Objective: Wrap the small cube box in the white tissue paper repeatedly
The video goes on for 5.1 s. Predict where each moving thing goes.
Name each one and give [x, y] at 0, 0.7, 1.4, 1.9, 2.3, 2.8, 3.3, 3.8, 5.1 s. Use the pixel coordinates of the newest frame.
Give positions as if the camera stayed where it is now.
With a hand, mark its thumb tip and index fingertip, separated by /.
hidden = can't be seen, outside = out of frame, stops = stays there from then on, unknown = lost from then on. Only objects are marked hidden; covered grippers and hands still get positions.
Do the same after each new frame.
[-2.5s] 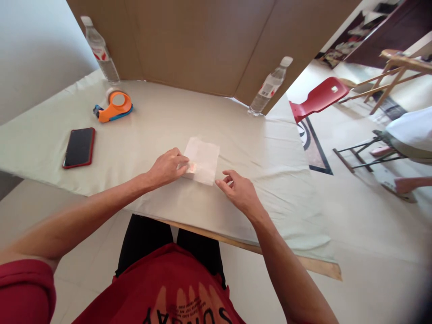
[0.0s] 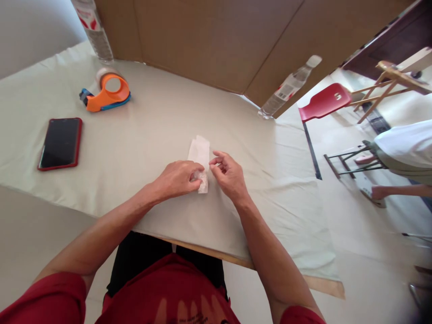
white tissue paper: [200, 162] [198, 160] [202, 167] [199, 174] [196, 187] [199, 180] [199, 177] stops
small cream cube box with red print: [197, 176] [196, 176] [200, 183] [199, 185] [196, 188] [199, 181] [198, 183] [198, 180] [196, 186]
left hand: [197, 180]/[201, 174] [195, 180]/[199, 176] [194, 179]/[198, 178] [193, 178]/[188, 165] [193, 181]/[194, 177] [190, 184]/[194, 173] [200, 178]/[196, 173] [198, 185]/[198, 173] [199, 181]/[196, 177]
right hand: [212, 165]/[210, 153] [199, 158]/[202, 158] [200, 162]/[197, 158] [201, 172]/[200, 173] [202, 190]/[195, 179] [202, 184]/[194, 173] [203, 170]/[200, 174] [213, 170]/[210, 165] [197, 184]/[199, 165]

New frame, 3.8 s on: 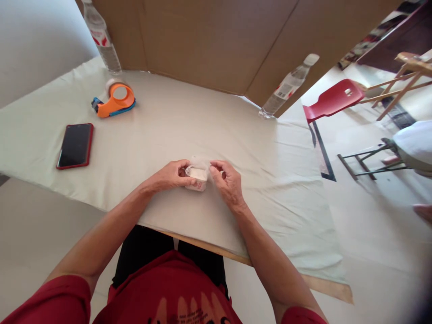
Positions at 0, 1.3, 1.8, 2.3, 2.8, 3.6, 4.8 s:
white tissue paper: [198, 174] [197, 174] [195, 178] stops
left hand: [196, 182]/[197, 172] [197, 179]/[196, 175] [197, 180]/[199, 163] [199, 178]/[200, 167] [196, 174]/[198, 168] [193, 173]/[193, 173] [191, 172]/[192, 169]
right hand: [211, 168]/[209, 164] [196, 181]/[198, 164] [202, 171]/[201, 165] [200, 167]/[199, 170] [200, 171]/[196, 174] [194, 185]/[193, 176] [200, 184]/[205, 166]

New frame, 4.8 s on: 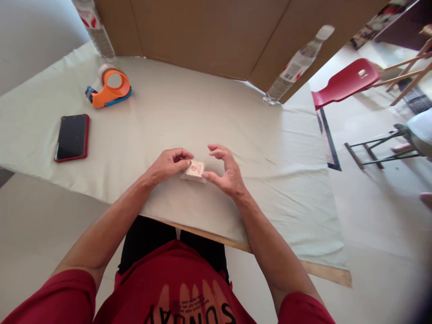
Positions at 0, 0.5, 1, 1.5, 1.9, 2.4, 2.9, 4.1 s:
white tissue paper: [194, 170] [194, 170] [197, 167] [196, 166] [199, 171] [201, 165] [201, 163] [203, 155]
left hand: [191, 163]/[193, 160] [184, 159]/[187, 151] [191, 169]/[194, 152] [195, 172]/[196, 152] [195, 176]/[200, 154] [194, 177]/[201, 148] [197, 179]/[201, 147] [187, 155]/[187, 145]
right hand: [200, 175]/[206, 156] [199, 179]/[206, 145] [194, 176]/[200, 148] [199, 168]/[198, 162] [210, 157]/[206, 161] [222, 148]/[213, 147] [208, 145]/[209, 153] [219, 143]/[216, 151]

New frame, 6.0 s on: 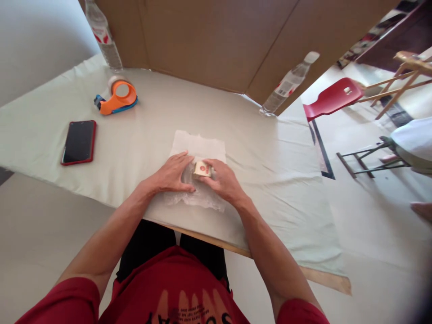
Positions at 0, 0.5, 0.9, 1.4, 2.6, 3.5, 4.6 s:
white tissue paper: [197, 170] [197, 170] [197, 170] [197, 170] [197, 170] [196, 166] [204, 159]
small cream cube box with red print: [203, 169] [253, 175] [253, 175] [252, 174] [198, 167] [198, 165] [194, 171]
left hand: [194, 188]/[196, 157] [196, 190]/[197, 158] [195, 181]/[194, 153] [193, 187]/[196, 162] [192, 183]/[196, 154] [193, 171]/[195, 160] [192, 165]/[189, 167]
right hand: [203, 175]/[203, 160] [243, 174]/[247, 160] [198, 182]/[198, 168] [243, 175]/[249, 160] [201, 175]/[200, 155] [204, 164]/[203, 167] [200, 169]/[202, 173]

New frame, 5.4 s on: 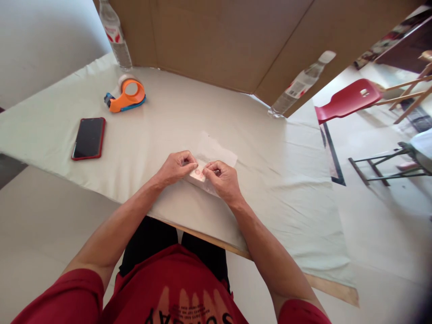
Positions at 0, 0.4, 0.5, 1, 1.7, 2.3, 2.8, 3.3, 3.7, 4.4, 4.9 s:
left hand: [196, 165]/[194, 167] [196, 166]/[194, 168] [197, 166]/[194, 168] [182, 166]/[187, 156] [181, 165]/[170, 163] [192, 166]/[190, 166] unknown
right hand: [205, 169]/[207, 174] [209, 165]/[210, 167] [207, 167]/[206, 168] [195, 178]/[194, 175] [189, 177]/[191, 173] [192, 182]/[193, 173] [224, 185]/[228, 176] [217, 176]/[229, 161] [217, 172]/[227, 156] [207, 170]/[216, 153] [204, 183]/[206, 159]

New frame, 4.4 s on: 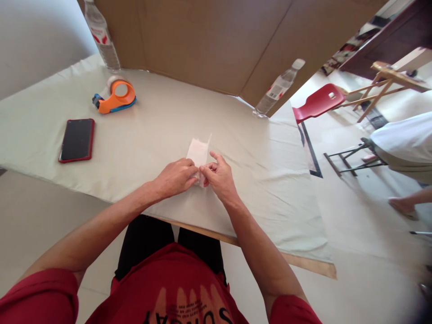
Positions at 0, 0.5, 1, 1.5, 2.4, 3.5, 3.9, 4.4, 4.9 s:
white tissue paper: [199, 157] [197, 156] [198, 153] [198, 158] [200, 158] [194, 179] [196, 172] [195, 169] [195, 167]
left hand: [193, 176]/[197, 176] [192, 178]/[198, 166] [197, 171]/[191, 175] [195, 173]/[201, 163] [194, 173]/[197, 168] [186, 184]/[192, 174] [192, 176]/[187, 174] [191, 174]/[189, 167] [192, 177]/[195, 171]
right hand: [201, 166]/[208, 151] [198, 179]/[199, 156] [200, 179]/[197, 156] [204, 160]/[208, 153] [198, 156]/[197, 153] [199, 184]/[191, 173] [198, 176]/[195, 175] [199, 165]/[199, 162] [200, 169]/[194, 168]

